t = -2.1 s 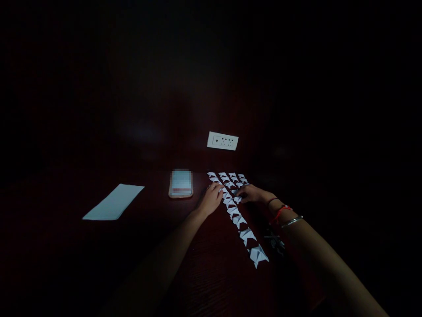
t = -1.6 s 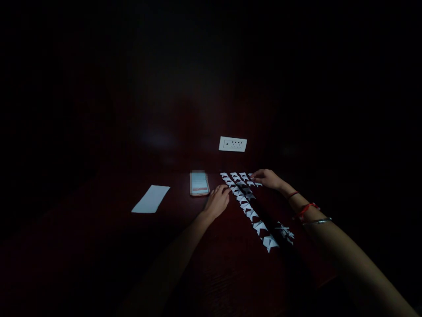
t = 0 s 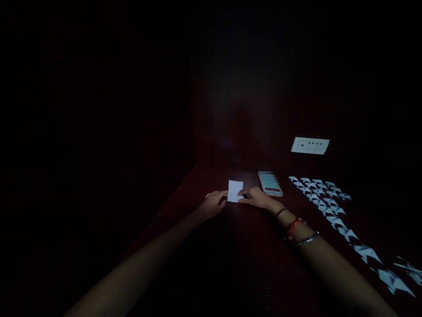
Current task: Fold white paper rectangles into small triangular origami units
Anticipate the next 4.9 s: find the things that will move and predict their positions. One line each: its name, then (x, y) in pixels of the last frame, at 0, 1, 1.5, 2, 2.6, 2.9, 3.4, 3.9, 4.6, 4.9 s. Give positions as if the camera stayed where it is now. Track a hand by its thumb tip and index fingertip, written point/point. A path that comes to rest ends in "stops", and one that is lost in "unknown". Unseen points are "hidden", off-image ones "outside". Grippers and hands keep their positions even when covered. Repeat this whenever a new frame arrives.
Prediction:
white paper sheet: (235, 191) (235, 191) (235, 191) (235, 191) (236, 191) (235, 191) (236, 189) (236, 190) (254, 224) (258, 224)
left hand: (225, 201)/(230, 192) (226, 201)/(231, 195) (226, 201)/(231, 196) (226, 201)/(231, 196) (226, 202)/(231, 197) (226, 201)/(231, 197) (226, 201)/(231, 193) (227, 199)/(232, 193) (242, 216)/(250, 208) (255, 240)/(263, 222)
right hand: (240, 201)/(237, 196) (240, 201)/(239, 200) (240, 201)/(240, 199) (240, 200)/(241, 200) (240, 199)/(242, 199) (240, 199)/(242, 199) (243, 195)/(240, 195) (238, 199)/(241, 198) (277, 230)/(268, 232) (286, 235)/(278, 236)

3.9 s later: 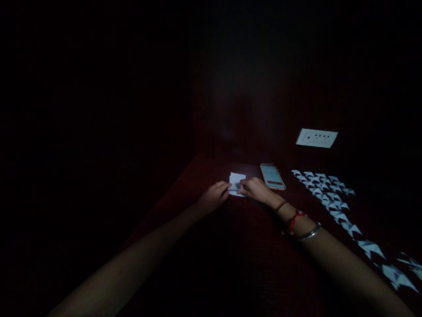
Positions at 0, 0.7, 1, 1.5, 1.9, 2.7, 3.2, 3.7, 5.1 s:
white paper sheet: (237, 183) (260, 220) (268, 222) (275, 219) (286, 235) (294, 246) (293, 251) (295, 253) (296, 253)
left hand: (228, 192)/(233, 186) (244, 210)/(253, 202) (257, 234)/(266, 216) (259, 216)/(260, 206) (277, 268)/(290, 253) (266, 247)/(275, 237) (262, 243)/(271, 231) (260, 242)/(269, 233) (260, 242)/(271, 239)
right hand: (240, 192)/(243, 191) (280, 225)/(271, 226) (290, 231)/(281, 231) (294, 218)/(287, 208) (292, 219)/(286, 205) (284, 228)/(277, 224) (290, 239)/(278, 236) (293, 241)/(279, 238) (292, 246)/(283, 248)

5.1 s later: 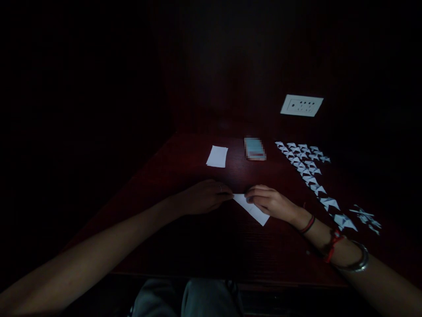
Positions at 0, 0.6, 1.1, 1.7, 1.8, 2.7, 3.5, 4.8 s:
white paper sheet: (255, 208) (253, 207) (252, 206) (252, 206) (252, 206) (251, 207) (244, 193) (248, 201)
left hand: (225, 202)/(236, 199) (226, 204)/(238, 201) (222, 205)/(236, 198) (221, 209)/(237, 201) (220, 209)/(237, 200) (222, 206)/(235, 200) (231, 205)/(235, 199) (234, 222)/(245, 207)
right hand: (253, 204)/(246, 206) (252, 203)/(242, 203) (251, 202)/(241, 201) (256, 197)/(239, 197) (255, 197)/(237, 196) (254, 196)/(241, 198) (256, 198)/(251, 184) (255, 191)/(253, 177)

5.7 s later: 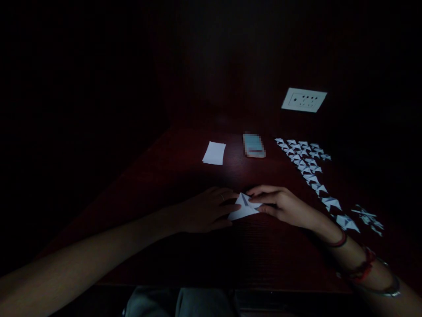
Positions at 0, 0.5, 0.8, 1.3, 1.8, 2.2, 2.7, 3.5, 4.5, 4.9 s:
right hand: (261, 210)/(247, 204) (260, 214)/(248, 207) (261, 213)/(249, 207) (261, 215)/(250, 212) (261, 212)/(248, 210) (264, 213)/(250, 214) (262, 213)/(251, 216) (260, 210)/(248, 211) (263, 212)/(251, 216) (263, 214)/(251, 217)

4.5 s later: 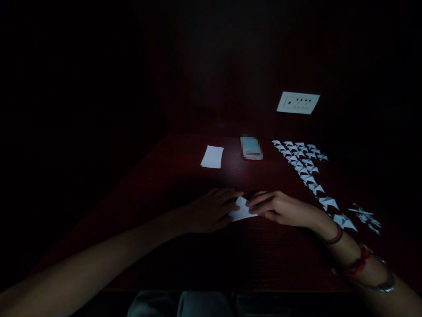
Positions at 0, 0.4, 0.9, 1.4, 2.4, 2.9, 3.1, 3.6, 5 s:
white paper sheet: (242, 210) (242, 210) (242, 210) (242, 210) (246, 210) (246, 210) (245, 208) (244, 212) (253, 210)
right hand: (260, 214)/(249, 218) (261, 216)/(249, 219) (261, 216)/(249, 220) (268, 218)/(256, 223) (267, 207)/(257, 213) (281, 212)/(268, 221) (271, 199)/(259, 196) (255, 203)/(255, 201) (249, 202)/(241, 201)

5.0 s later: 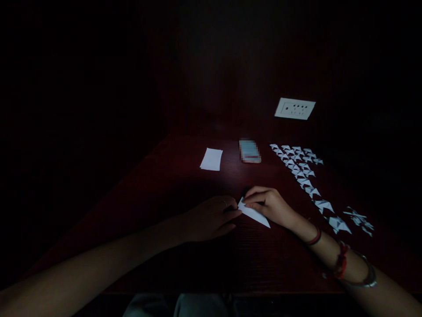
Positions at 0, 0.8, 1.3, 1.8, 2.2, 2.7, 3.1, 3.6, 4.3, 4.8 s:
left hand: (235, 229)/(245, 214) (233, 227)/(244, 216) (239, 224)/(246, 216) (242, 229)/(246, 214) (242, 228)/(249, 207) (242, 226)/(248, 209) (238, 228)/(246, 209) (234, 215)/(246, 207) (226, 224)/(243, 217) (232, 223)/(247, 214)
right hand: (249, 205)/(241, 204) (253, 209)/(244, 211) (259, 210)/(251, 211) (260, 211)/(250, 206) (259, 209)/(248, 204) (267, 206)/(257, 200) (258, 212)/(247, 199) (260, 209)/(247, 202) (258, 210)/(246, 202) (257, 202)/(250, 194)

